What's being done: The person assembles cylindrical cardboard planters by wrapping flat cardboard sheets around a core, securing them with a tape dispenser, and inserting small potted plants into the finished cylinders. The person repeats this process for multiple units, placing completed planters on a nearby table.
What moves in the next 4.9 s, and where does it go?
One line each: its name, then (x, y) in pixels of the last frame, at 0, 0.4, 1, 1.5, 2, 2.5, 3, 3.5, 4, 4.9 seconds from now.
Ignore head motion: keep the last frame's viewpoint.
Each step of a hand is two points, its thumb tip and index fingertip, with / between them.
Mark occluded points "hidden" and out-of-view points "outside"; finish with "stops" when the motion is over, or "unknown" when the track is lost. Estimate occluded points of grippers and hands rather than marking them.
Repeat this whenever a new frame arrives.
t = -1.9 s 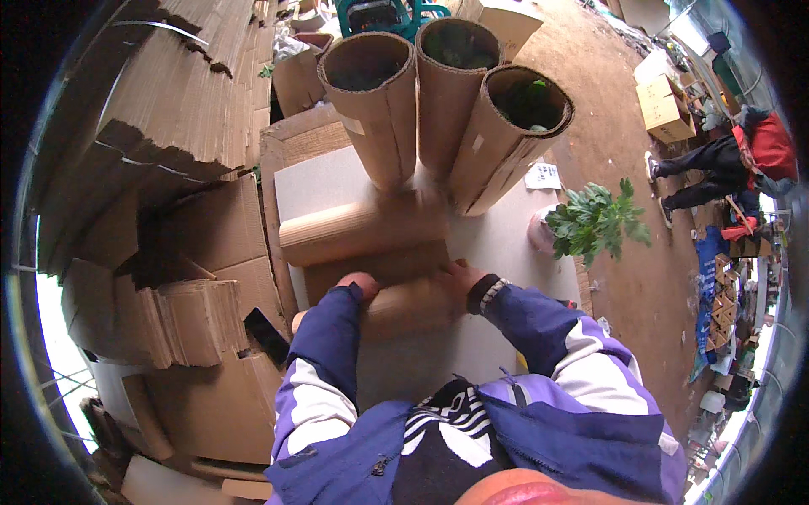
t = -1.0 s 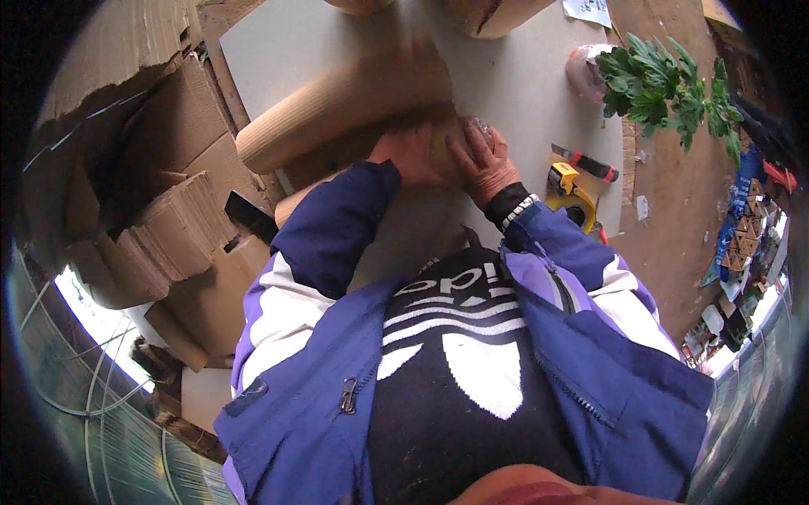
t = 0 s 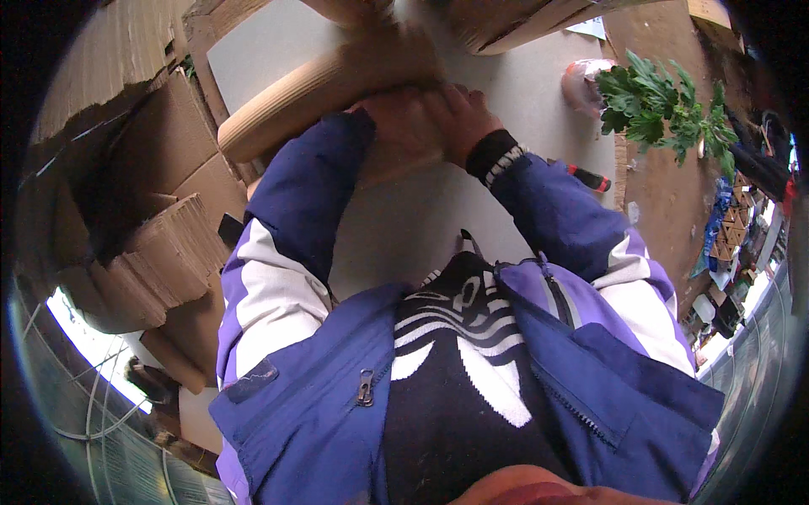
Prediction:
corrugated cardboard sleeve around a potted plant: (373, 158) (337, 137) (375, 195) (372, 160) (351, 131) (403, 226) (418, 218) (381, 219) (394, 252) (408, 245)
curled corrugated cardboard sheet: (329, 91) (323, 81) (368, 132) (366, 104) (352, 94) (382, 183) (379, 164) (377, 162) (391, 197) (411, 153)
left hand: (422, 126)/(422, 90) (425, 136)/(409, 86) (454, 209)/(451, 158) (455, 176)/(452, 133) (446, 132)/(445, 95) (475, 235)/(470, 197) (472, 220)/(486, 184) (464, 232)/(454, 184) (472, 258)/(466, 212) (484, 260)/(485, 234)
right hand: (444, 141)/(427, 98) (440, 128)/(416, 80) (474, 195)/(466, 170) (469, 177)/(464, 116) (463, 138)/(449, 85) (486, 228)/(475, 207) (483, 213)/(472, 182) (481, 223)/(464, 172) (488, 247)/(480, 214) (491, 141)/(494, 126)

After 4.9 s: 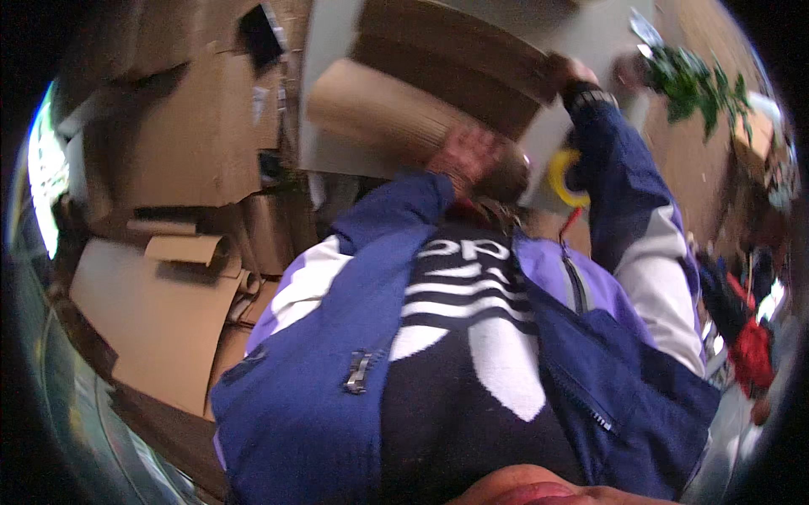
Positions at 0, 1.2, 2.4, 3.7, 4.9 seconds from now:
corrugated cardboard sleeve around a potted plant: (411, 124) (419, 129) (469, 116) (420, 125) (424, 130)
curled corrugated cardboard sheet: (455, 57) (444, 45) stops
red and black utility knife: hidden hidden hidden (602, 132) (564, 84)
left hand: (480, 179)/(496, 148) (471, 212)/(471, 198) (504, 188)/(511, 182) (448, 155)/(480, 116) (453, 149)/(478, 122)
right hand: (537, 73)/(543, 67) (496, 193)/(510, 136) (536, 191)/(546, 128) (602, 150)/(612, 136) (503, 178)/(522, 142)

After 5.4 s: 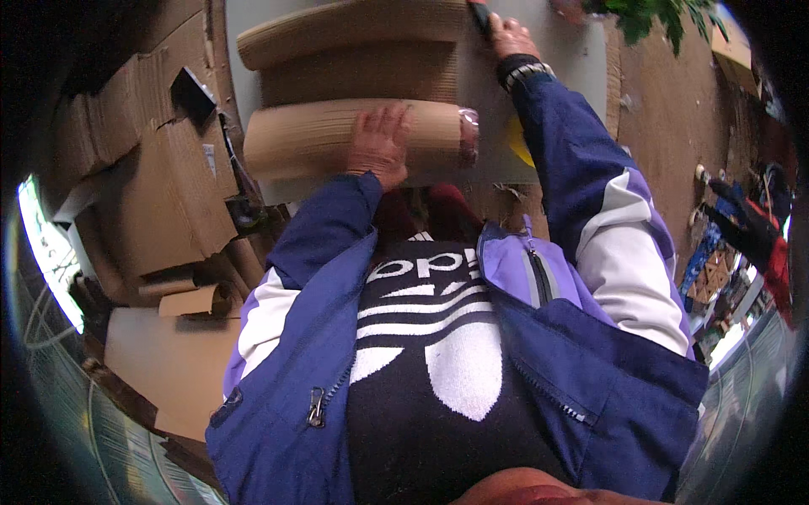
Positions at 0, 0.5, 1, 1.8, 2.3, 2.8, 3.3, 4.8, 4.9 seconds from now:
corrugated cardboard sleeve around a potted plant: (354, 136) (338, 139) (318, 143) (349, 138) (355, 137) (352, 137) (352, 136) (376, 137) (376, 142)
curled corrugated cardboard sheet: (354, 48) (354, 48) (354, 48) (354, 48) (354, 48) (355, 45) (263, 41) outside outside
red and black utility knife: (480, 18) (377, 83) (295, 98) (477, 104) (538, 8) (488, 19) stops
left hand: (400, 152)/(410, 110) (428, 141)/(429, 117) (424, 142)/(426, 112) (410, 147)/(418, 114) (405, 149)/(414, 114) (406, 149)/(417, 114) (411, 148)/(416, 114) (416, 110)/(418, 102) (417, 116)/(420, 103)
right hand: (484, 43)/(490, 14) (391, 104)/(369, 62) (311, 97)/(284, 99) (499, 110)/(460, 99) (550, 44)/(534, 9) (444, 73)/(454, 72) outside (436, 135)/(418, 123) (435, 136)/(418, 123)

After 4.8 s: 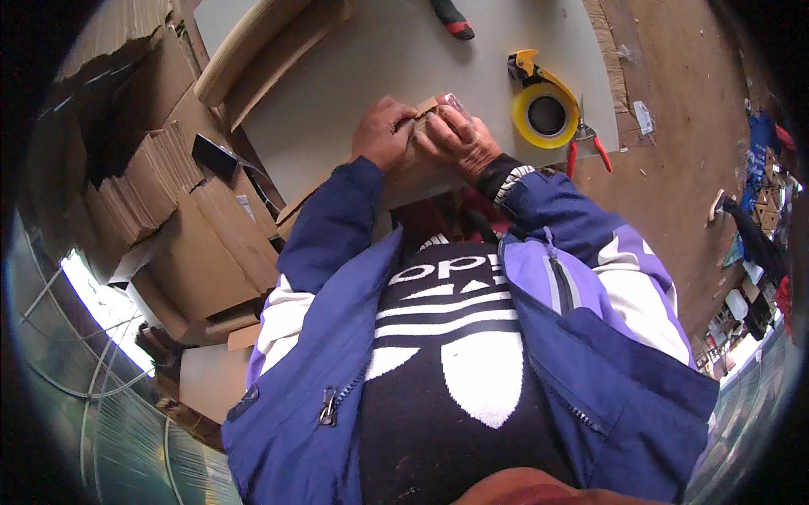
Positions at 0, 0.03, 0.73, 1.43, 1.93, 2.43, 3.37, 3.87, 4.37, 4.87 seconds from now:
corrugated cardboard sleeve around a potted plant: (386, 158) (386, 162) (376, 172) (370, 188) (375, 189) (381, 186) (384, 153) (373, 128) (356, 102) (379, 148)
yellow tape dispenser: (542, 104) (542, 104) (530, 100) (494, 130) (487, 127) (522, 176) (464, 134) (453, 115) (447, 106) (472, 139)
left hand: (415, 123)/(415, 114) (417, 128)/(417, 116) (431, 167)/(425, 122) (449, 168)/(449, 137) (457, 156)/(460, 128) (469, 164)/(466, 121) (423, 116)/(401, 66) (389, 83)/(375, 36) (320, 8)/outside (399, 112)/(404, 89)
right hand: (443, 141)/(420, 134) (442, 142)/(420, 135) (550, 103)/(559, 77) (498, 130)/(487, 91) (474, 125)/(478, 92) (525, 186)/(514, 136) (477, 176)/(478, 137) (469, 152)/(467, 116) (459, 137)/(451, 100) (492, 172)/(481, 144)

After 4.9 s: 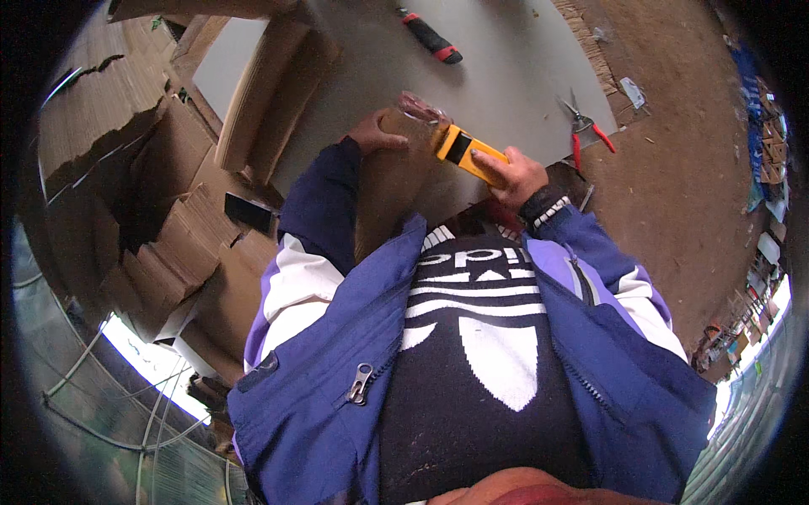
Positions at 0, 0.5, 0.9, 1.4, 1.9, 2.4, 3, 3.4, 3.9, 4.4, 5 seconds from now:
corrugated cardboard sleeve around a potted plant: (392, 179) (373, 164) (329, 153) (324, 133) (382, 183) (360, 184) (321, 166) (307, 158) (372, 165) (366, 164) (348, 128)
yellow tape dispenser: (470, 154) (470, 155) (370, 107) (381, 107) (428, 143) (425, 144) (402, 134) (349, 114) (513, 125) (494, 139) (484, 114)
left hand: (402, 145)/(402, 123) (394, 129)/(353, 90) (335, 116)/(296, 92) (333, 110)/(300, 79) (381, 147)/(372, 124) (353, 147)/(331, 118) (331, 129)/(290, 109) (311, 129)/(289, 102) (449, 168)/(441, 109) (430, 172)/(401, 119) (444, 121)/(426, 68)
right hand: (493, 180)/(476, 157) (494, 182)/(475, 154) (392, 123)/(373, 103) (397, 113)/(384, 99) (447, 159)/(431, 142) (450, 162)/(428, 141) (425, 153)/(400, 132) (364, 122)/(354, 112) (537, 137)/(522, 103) (520, 143)/(492, 137) (488, 110)/(481, 84)

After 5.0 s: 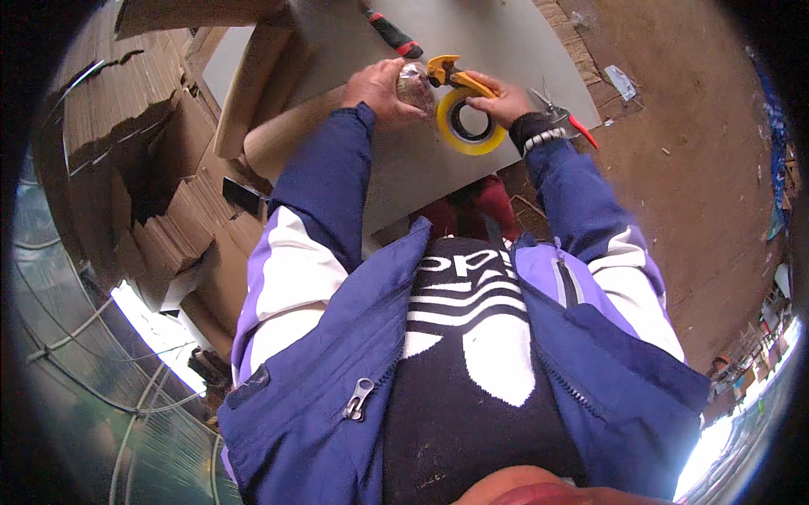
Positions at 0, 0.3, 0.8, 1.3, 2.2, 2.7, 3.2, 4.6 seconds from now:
corrugated cardboard sleeve around a potted plant: (322, 120) (328, 116) (346, 163) (357, 184) (345, 164) (345, 165) (361, 163) (349, 173)
yellow tape dispenser: (465, 106) (472, 211) (494, 195) (469, 138) (452, 204) (468, 224) (501, 167) (512, 125)
left hand: (419, 112)/(402, 59) (418, 108)/(403, 60) (412, 169)/(388, 114) (419, 192)/(382, 144) (418, 147)/(394, 109) (414, 141)/(383, 91) (310, 220)/(297, 210) (274, 145)/(291, 118)
right hand: (468, 102)/(464, 75) (477, 219)/(473, 187) (510, 200)/(487, 172) (481, 138)/(463, 129) (449, 199)/(432, 182) (476, 227)/(459, 208) (504, 171)/(504, 134) (515, 129)/(525, 95)

